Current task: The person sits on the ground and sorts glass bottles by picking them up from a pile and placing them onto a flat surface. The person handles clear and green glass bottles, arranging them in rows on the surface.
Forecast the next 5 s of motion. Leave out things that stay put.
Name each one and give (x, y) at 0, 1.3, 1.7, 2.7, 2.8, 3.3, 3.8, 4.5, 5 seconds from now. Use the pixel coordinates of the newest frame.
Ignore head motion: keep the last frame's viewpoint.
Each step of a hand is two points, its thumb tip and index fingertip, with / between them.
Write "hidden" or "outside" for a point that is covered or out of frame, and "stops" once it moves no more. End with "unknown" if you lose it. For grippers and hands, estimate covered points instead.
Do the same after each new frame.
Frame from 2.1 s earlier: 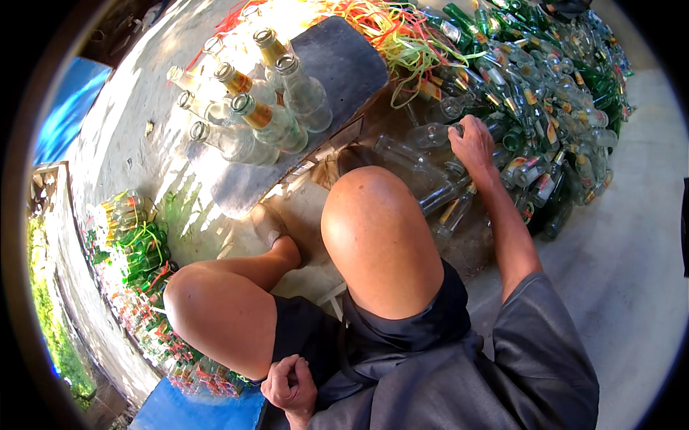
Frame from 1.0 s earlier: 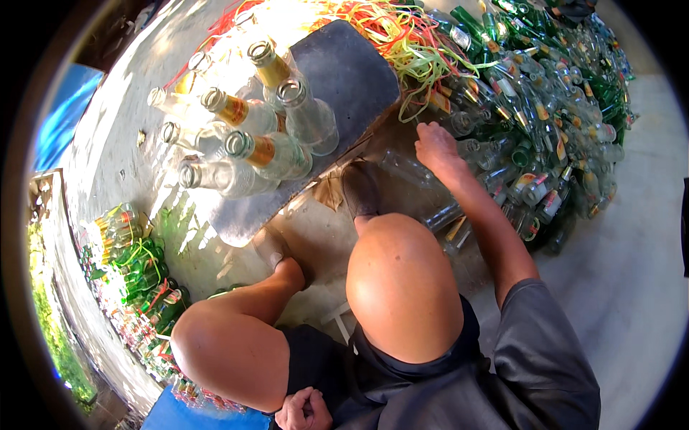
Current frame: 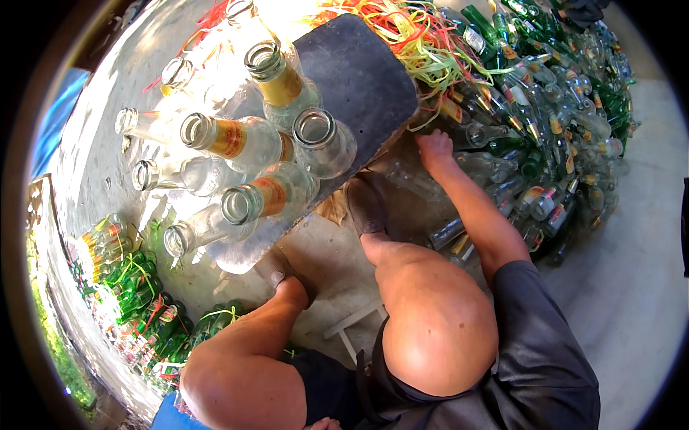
clear glass bottle: (413, 181) (413, 181) (413, 181) (413, 181) (413, 181) (413, 181) (410, 177) (420, 167) (425, 154)
right hand: (424, 152)/(422, 142) (443, 105)/(439, 91) (457, 116)/(453, 101) (467, 121)/(464, 109) (468, 120)/(468, 106) (449, 204)/(452, 197) (440, 205)/(445, 193) (432, 175)/(441, 166) (443, 151)/(444, 140)

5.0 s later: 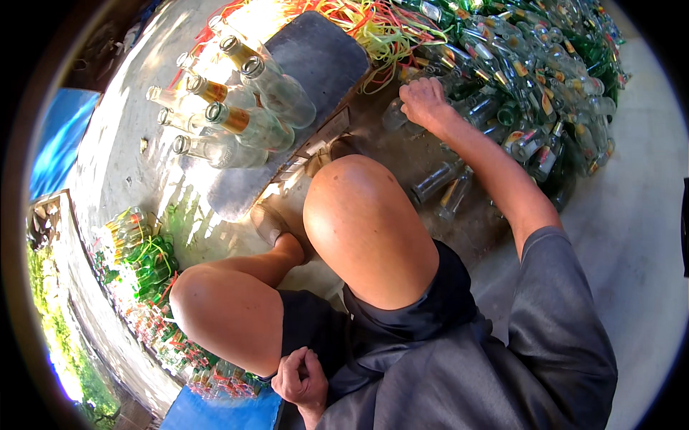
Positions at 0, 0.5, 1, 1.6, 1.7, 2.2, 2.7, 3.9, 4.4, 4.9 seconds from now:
clear glass bottle: (433, 182) (433, 182) (433, 182) (432, 182) (432, 184) (422, 189) (428, 190) (451, 132) stops
right hand: (407, 104)/(407, 95) (416, 94)/(420, 82) (439, 170)/(448, 172) (429, 171)/(457, 173) (429, 174)/(456, 171) (418, 179)/(430, 180) (419, 185)/(430, 183) (438, 144)/(459, 133) (449, 188)/(464, 192) (440, 197)/(446, 203)

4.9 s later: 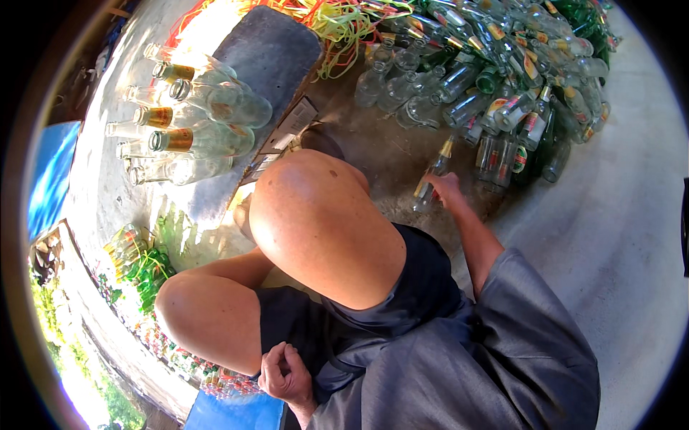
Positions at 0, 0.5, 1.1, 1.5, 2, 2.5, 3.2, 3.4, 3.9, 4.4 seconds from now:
clear bottle with yellow labels: (432, 178) (412, 151) (389, 129) (391, 129) (388, 128) (389, 120) (393, 115) stops
right hand: (424, 176)/(431, 181) (400, 161)/(417, 145) (379, 140)/(400, 120) (382, 129)/(400, 119) (386, 120)/(398, 117) (389, 112)/(403, 108) (402, 121)/(416, 110) (433, 136)/(439, 133) (490, 173)/(506, 174) (492, 171)/(511, 169)

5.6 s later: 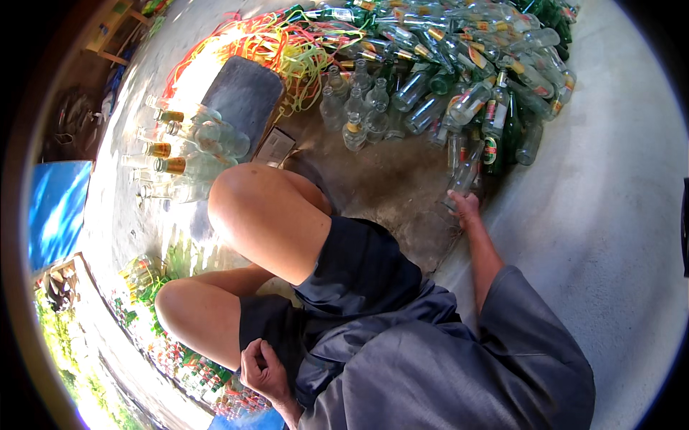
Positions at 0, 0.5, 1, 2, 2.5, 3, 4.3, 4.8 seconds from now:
clear glass bottle: (464, 178) (428, 178) (448, 131) (394, 221) (376, 177) (328, 141) (331, 131) (331, 131)
left hand: (262, 344)/(260, 342) (262, 343)/(260, 343) (264, 344)/(258, 340) (382, 236)/(366, 186) (289, 255)/(271, 241) (173, 321)/(164, 312) (178, 321)/(172, 314) (178, 316)/(172, 311)
right hand: (449, 191)/(455, 192) (417, 199)/(420, 193) (416, 174)/(427, 139) (389, 239)/(381, 206) (371, 170)/(378, 156) (322, 135)/(332, 126) (370, 117)/(377, 116) (461, 116)/(468, 131)

